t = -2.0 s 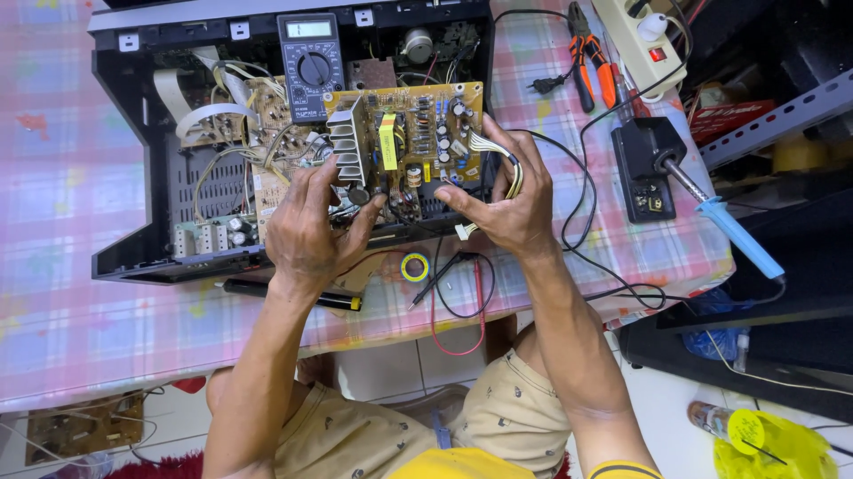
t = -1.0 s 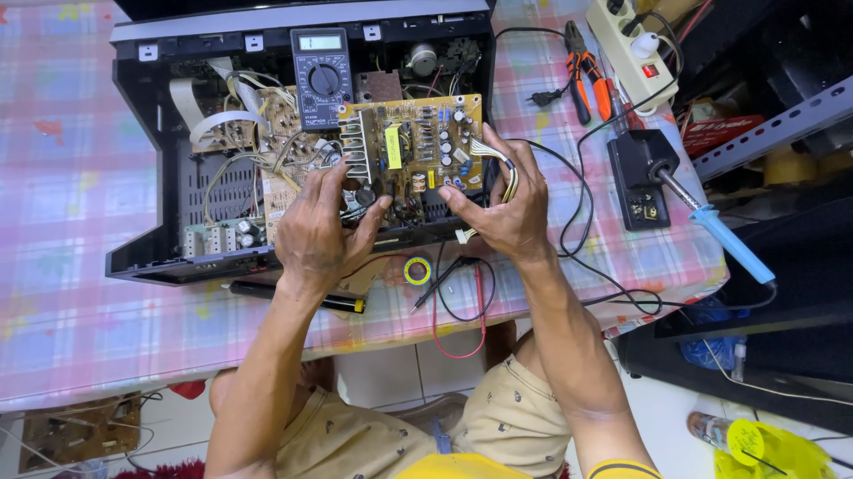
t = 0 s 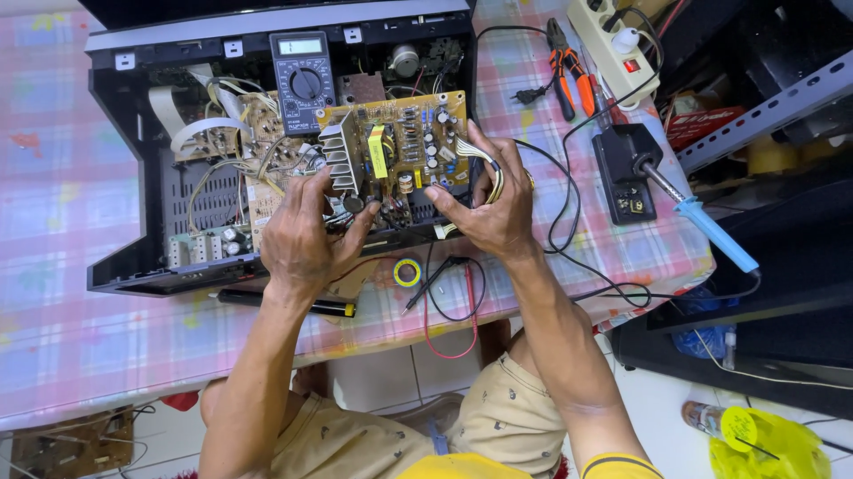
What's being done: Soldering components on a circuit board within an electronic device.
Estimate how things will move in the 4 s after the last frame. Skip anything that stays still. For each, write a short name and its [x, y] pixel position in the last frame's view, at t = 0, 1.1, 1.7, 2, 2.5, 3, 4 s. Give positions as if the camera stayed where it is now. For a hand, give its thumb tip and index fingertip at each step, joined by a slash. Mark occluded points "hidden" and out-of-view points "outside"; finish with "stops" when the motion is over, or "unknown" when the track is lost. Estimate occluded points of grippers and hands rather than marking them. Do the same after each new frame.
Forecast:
right hand: [433, 188]/[476, 121] [479, 160]/[479, 139] [485, 152]/[478, 139] [467, 157]/[473, 131] [472, 159]/[475, 136] [433, 190]/[471, 124] [441, 194]/[468, 126]

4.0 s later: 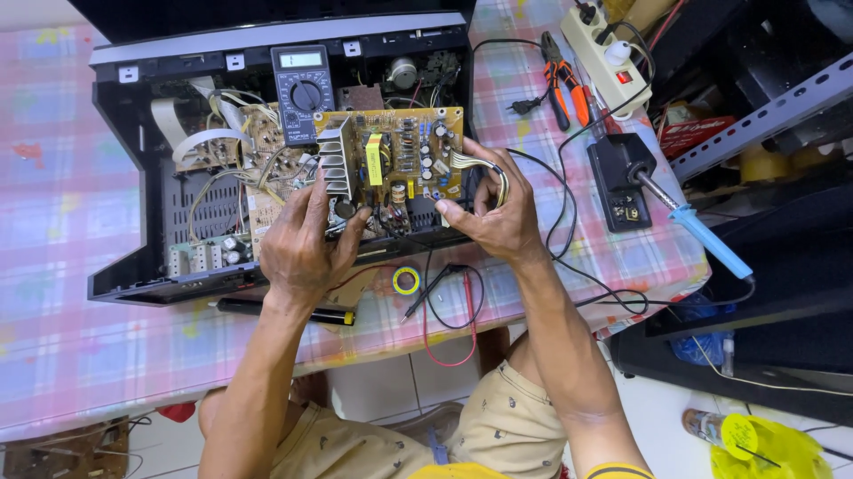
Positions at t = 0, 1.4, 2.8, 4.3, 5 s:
right hand: [441, 204]/[467, 137] [446, 194]/[468, 136] [442, 198]/[467, 138] [454, 189]/[476, 129] [458, 176]/[473, 131]

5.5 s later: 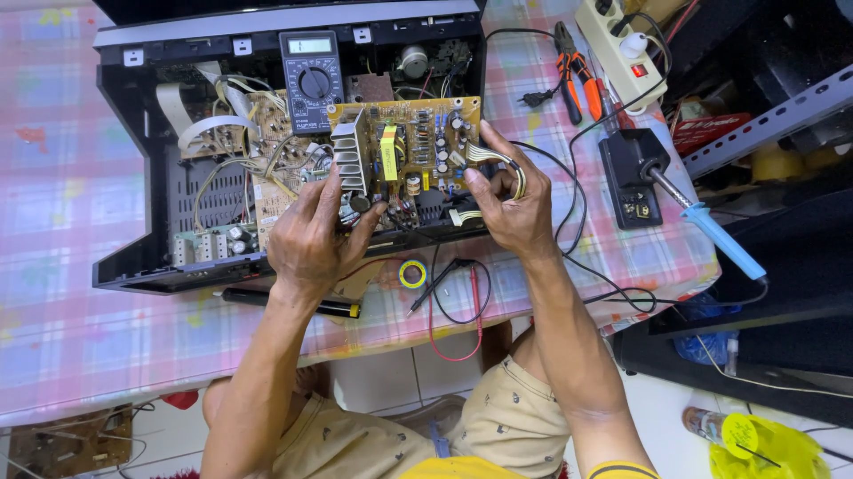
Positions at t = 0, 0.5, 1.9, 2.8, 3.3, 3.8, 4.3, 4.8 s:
green and tan circuit board: [407, 152] [407, 150] [398, 192] [385, 187] [380, 186] [378, 173] [373, 170] [376, 181]
left hand: [376, 209]/[341, 167] [375, 210]/[341, 164] [386, 268]/[340, 180] [380, 231]/[320, 143] [360, 230]/[293, 136] [358, 212]/[292, 124] [346, 196]/[290, 125] [343, 199]/[301, 140]
right hand: [471, 169]/[488, 120] [473, 169]/[490, 121] [451, 218]/[470, 226] [422, 270]/[443, 167] [428, 262]/[444, 176] [417, 246]/[440, 166] [412, 241]/[431, 168] [413, 248]/[428, 170]

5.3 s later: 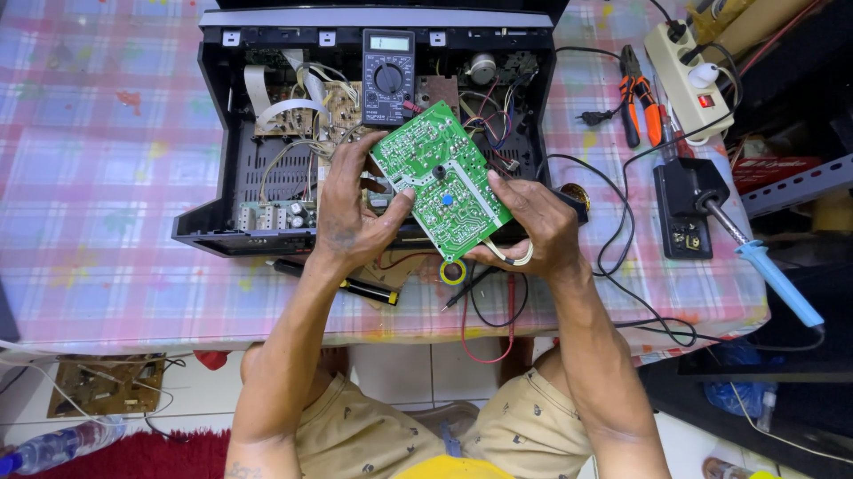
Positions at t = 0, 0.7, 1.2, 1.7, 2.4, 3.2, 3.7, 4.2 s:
green and tan circuit board: [440, 180] [441, 177] [439, 193] [434, 195] [438, 192] [443, 193] [443, 199] [443, 204]
left hand: [408, 189]/[380, 132] [406, 191]/[380, 126] [403, 199]/[390, 135] [401, 197]/[390, 130] [404, 197]/[386, 128] [409, 197]/[393, 135] [412, 209]/[404, 145] [410, 210]/[409, 155]
right hand: [463, 247]/[485, 176] [457, 241]/[486, 172] [451, 269]/[470, 205] [453, 284]/[462, 218] [459, 273]/[467, 206] [551, 326]/[512, 205] [469, 312]/[463, 315] [460, 305]/[453, 306]

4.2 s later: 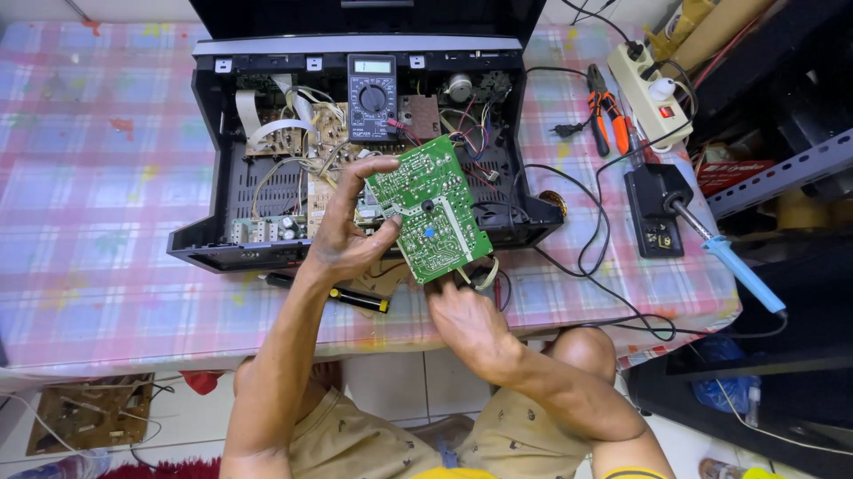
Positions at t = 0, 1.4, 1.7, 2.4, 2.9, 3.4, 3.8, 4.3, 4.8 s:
green and tan circuit board: [428, 209] [422, 201] [422, 203] [441, 211] [443, 208] [442, 222] stops
blue-handled soldering iron: [721, 250] [721, 250] [721, 250] [721, 250] [725, 252] [765, 311] [701, 204] [593, 129] [539, 232]
left hand: [398, 216]/[394, 164] [398, 230]/[408, 209] [394, 233]/[403, 216] [405, 201]/[389, 202] [406, 202]/[396, 205] [409, 208]/[399, 209] [409, 207]/[395, 209] [410, 200]/[401, 207] [414, 203]/[405, 208]
right hand: [450, 310]/[443, 311] [395, 225]/[384, 209] [410, 210]/[401, 202] [540, 182]/[566, 150] [751, 276]/[725, 272] [793, 353]/[790, 326] [691, 237]/[709, 236] [620, 138]/[620, 106] [562, 242]/[555, 223]

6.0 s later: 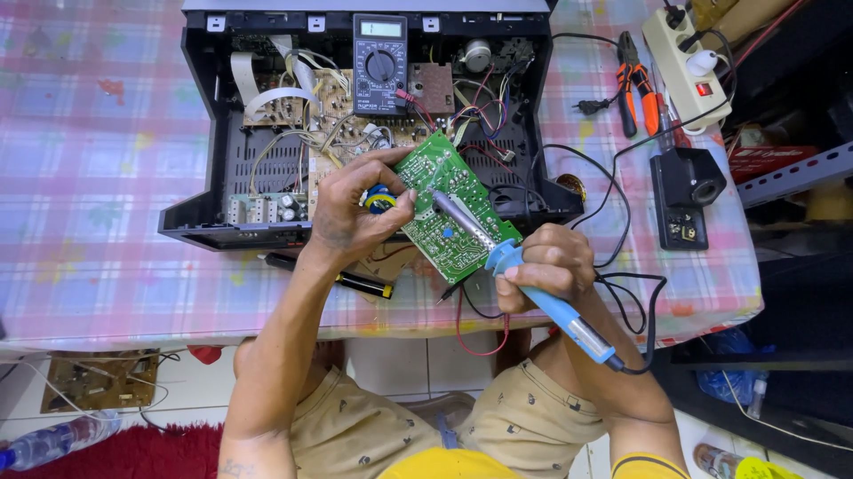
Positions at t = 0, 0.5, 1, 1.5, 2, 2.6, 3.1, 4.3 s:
blue-handled soldering iron: [513, 263] [517, 261] [525, 249] [524, 250] [518, 252] [515, 260] [527, 260] [540, 207]
right hand: [498, 277]/[514, 274] [505, 273]/[519, 272] [515, 260]/[529, 261] [514, 262]/[532, 261] [503, 261]/[527, 261] [503, 273]/[520, 273] [518, 270]/[534, 271] [545, 202]/[553, 201]

